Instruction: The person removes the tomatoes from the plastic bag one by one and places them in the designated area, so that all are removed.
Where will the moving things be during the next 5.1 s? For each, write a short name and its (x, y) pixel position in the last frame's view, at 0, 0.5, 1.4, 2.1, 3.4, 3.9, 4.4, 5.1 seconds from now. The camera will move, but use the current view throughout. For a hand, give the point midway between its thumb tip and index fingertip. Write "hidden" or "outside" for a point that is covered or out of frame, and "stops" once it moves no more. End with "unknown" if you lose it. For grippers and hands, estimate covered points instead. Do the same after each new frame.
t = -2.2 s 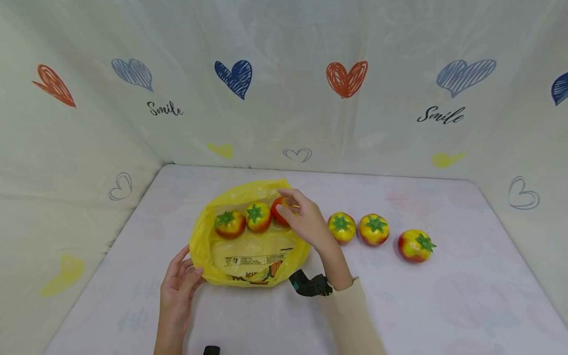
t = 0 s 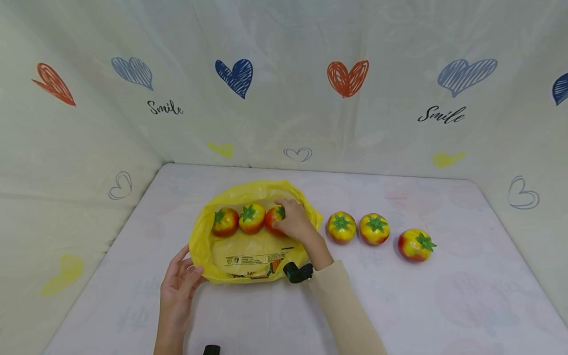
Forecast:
red and yellow tomato: (277, 220) (270, 229) (270, 231) (274, 238) (316, 253) (337, 257) (344, 264) (342, 262)
right hand: (270, 213) (261, 229) (265, 232) (269, 239) (312, 255) (332, 259) (339, 266) (339, 261)

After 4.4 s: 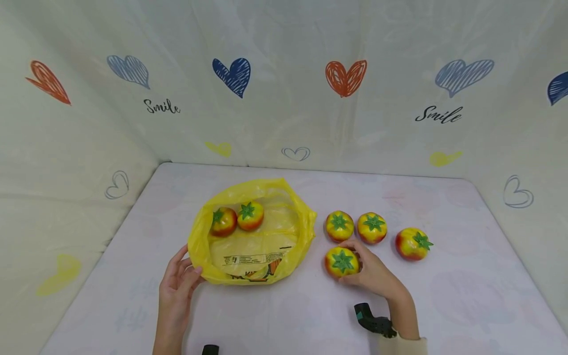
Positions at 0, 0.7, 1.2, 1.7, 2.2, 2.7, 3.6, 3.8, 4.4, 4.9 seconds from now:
right hand: (336, 265) (337, 261) (337, 261) (339, 259) (345, 248) (325, 243) (274, 226) (266, 220) (249, 211) (247, 212)

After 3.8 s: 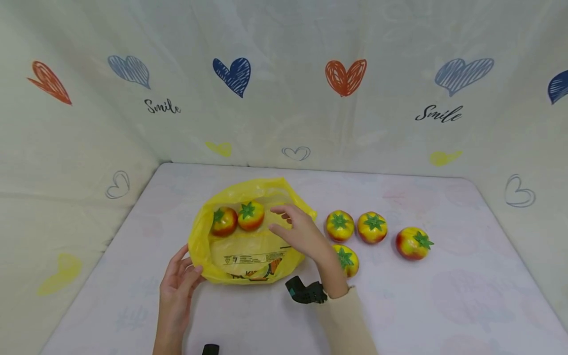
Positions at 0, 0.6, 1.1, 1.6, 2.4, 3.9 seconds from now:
red and yellow tomato: (251, 216) (251, 216) (250, 214) (250, 215) (250, 218) (255, 235)
right hand: (266, 219) (249, 211) (247, 212) (242, 214) (245, 219) (248, 237)

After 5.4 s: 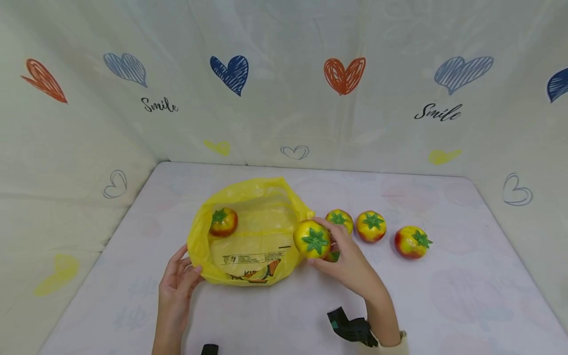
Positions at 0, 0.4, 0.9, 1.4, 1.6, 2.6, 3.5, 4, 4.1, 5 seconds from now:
red and yellow tomato: (311, 240) (337, 236) (367, 239) (375, 249) (374, 252) (361, 255) stops
right hand: (308, 242) (336, 238) (366, 239) (374, 251) (374, 252) (363, 256) (360, 256) (364, 256) (364, 255) (367, 243)

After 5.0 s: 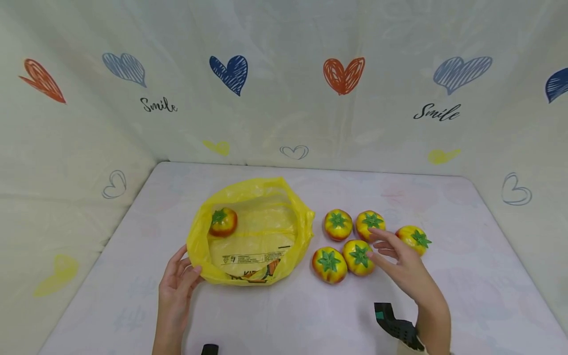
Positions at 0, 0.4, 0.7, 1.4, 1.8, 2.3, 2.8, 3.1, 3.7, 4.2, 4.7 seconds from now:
right hand: (366, 242) (338, 245) (310, 248) (263, 247) (242, 232) (234, 223) (230, 218) (220, 219) (217, 220) (217, 223) (217, 231)

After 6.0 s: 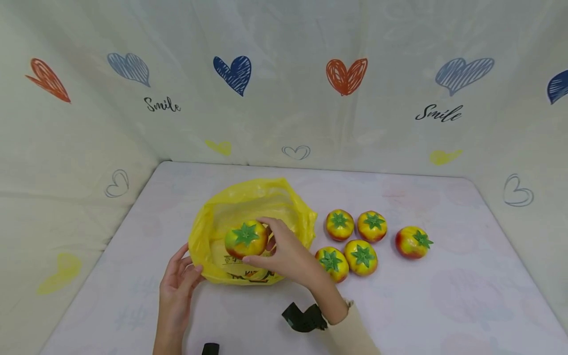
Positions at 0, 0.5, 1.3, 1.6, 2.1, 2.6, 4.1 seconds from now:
red and yellow tomato: (246, 240) (290, 242) (336, 230) (343, 232) (374, 244) (398, 258) (407, 277)
right hand: (247, 241) (292, 245) (339, 234) (348, 238) (380, 246) (406, 263) (415, 282)

